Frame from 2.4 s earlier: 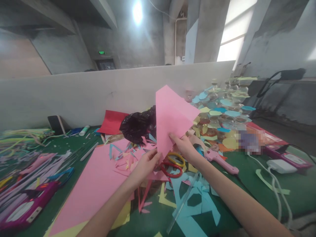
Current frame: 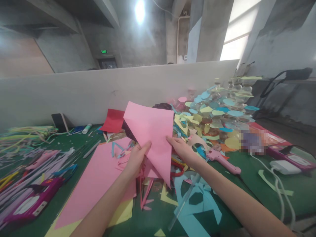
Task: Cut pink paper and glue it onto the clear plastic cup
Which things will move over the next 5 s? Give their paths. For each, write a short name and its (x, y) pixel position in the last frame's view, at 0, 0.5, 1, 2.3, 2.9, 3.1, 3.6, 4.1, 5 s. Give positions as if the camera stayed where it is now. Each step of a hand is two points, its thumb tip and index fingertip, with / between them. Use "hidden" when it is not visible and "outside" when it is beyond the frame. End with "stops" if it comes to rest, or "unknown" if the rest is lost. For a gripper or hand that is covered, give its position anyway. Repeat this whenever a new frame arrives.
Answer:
pink paper piece: (154, 133) (154, 132) (153, 131) (157, 127) (160, 134) (160, 133) (163, 130) stops
left hand: (153, 141)/(153, 143) (153, 141)/(154, 140) (152, 141)/(153, 140) (164, 153)/(162, 156) (166, 155)/(164, 153) (168, 157)/(165, 155) (170, 155)/(168, 160) (169, 155)/(169, 161) (171, 156)/(170, 164)
right hand: (164, 135)/(162, 145) (163, 136)/(161, 142) (162, 140)/(161, 148) (164, 137)/(163, 145) (165, 136)/(164, 142) (167, 136)/(165, 141) (168, 134)/(167, 140) stops

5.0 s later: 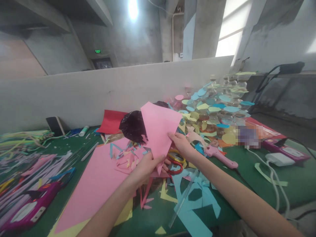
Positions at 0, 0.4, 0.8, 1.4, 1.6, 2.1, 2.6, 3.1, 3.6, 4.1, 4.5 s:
pink paper piece: (159, 130) (160, 130) (155, 131) (139, 154) (142, 175) (139, 178) (136, 175) (137, 174) (137, 176) stops
left hand: (169, 155)/(169, 163) (170, 155)/(168, 160) (160, 147)/(160, 147) (142, 180)/(144, 183) (152, 221)/(153, 193) (152, 234)/(155, 202) (150, 233)/(156, 202) stops
right hand: (166, 132)/(165, 138) (166, 132)/(166, 140) (163, 136)/(163, 146) (153, 152)/(163, 159) (153, 170)/(165, 170) (155, 173)/(166, 173) (157, 206)/(161, 202) (159, 224)/(162, 215) (179, 227)/(182, 224) (191, 226)/(181, 224) (195, 224)/(190, 230)

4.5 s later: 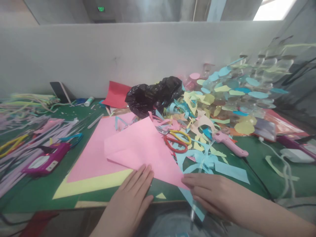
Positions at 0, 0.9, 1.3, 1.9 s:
left hand: (151, 194)/(158, 171) (160, 211)/(161, 182) (139, 202)/(144, 176) (130, 194)/(139, 172)

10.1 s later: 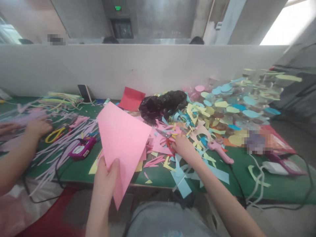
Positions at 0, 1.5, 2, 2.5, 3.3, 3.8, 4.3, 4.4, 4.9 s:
pink paper piece: (122, 145) (129, 137) (128, 132) (142, 136) (147, 140) (149, 144) (151, 145) (152, 144) (155, 146)
scissors with red and yellow handles: (169, 139) (200, 99) (190, 174) (185, 180) (185, 180) (182, 177) (183, 177) (181, 174) (182, 177)
left hand: (119, 158)/(115, 152) (126, 153)/(124, 146) (126, 152)/(125, 148) (135, 154)/(133, 150) (140, 155)/(139, 151) (143, 157)/(141, 157) (144, 160)/(141, 159) (145, 161)/(143, 159) (146, 162)/(144, 159)
right hand: (175, 142)/(177, 141) (197, 95)/(192, 110) (191, 177)/(196, 185) (182, 180)/(189, 191) (181, 177)/(194, 194) (179, 179)/(185, 186) (178, 179)/(186, 187) (178, 177)/(185, 186) (177, 180)/(177, 186)

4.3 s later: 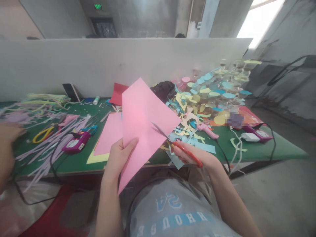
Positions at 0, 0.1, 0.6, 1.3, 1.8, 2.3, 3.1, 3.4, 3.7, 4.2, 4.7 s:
pink paper piece: (144, 126) (145, 125) (148, 126) (148, 127) (152, 131) (153, 134) (155, 139) (154, 139) (156, 141) (158, 148) (152, 141)
scissors with red and yellow handles: (173, 142) (172, 141) (172, 142) (171, 140) (173, 140) (173, 139) (171, 139) (170, 139) (171, 139) (170, 137) (160, 129)
left hand: (138, 138)/(137, 141) (140, 138)/(138, 141) (141, 139)/(139, 140) (142, 139)/(140, 140) (146, 142)/(143, 146) (149, 145)/(145, 150) (149, 139)/(147, 142) (150, 140)/(148, 142) (151, 141)/(150, 144) (156, 145)/(156, 144) (152, 141)/(152, 140)
right hand: (170, 148)/(178, 155) (170, 146)/(177, 156) (169, 148)/(170, 156) (168, 145)/(174, 152) (170, 145)/(179, 153) (169, 143)/(174, 151) (166, 146)/(174, 153) (166, 146)/(174, 153) (166, 144)/(175, 150) (166, 143)/(174, 149) (155, 136)/(162, 141)

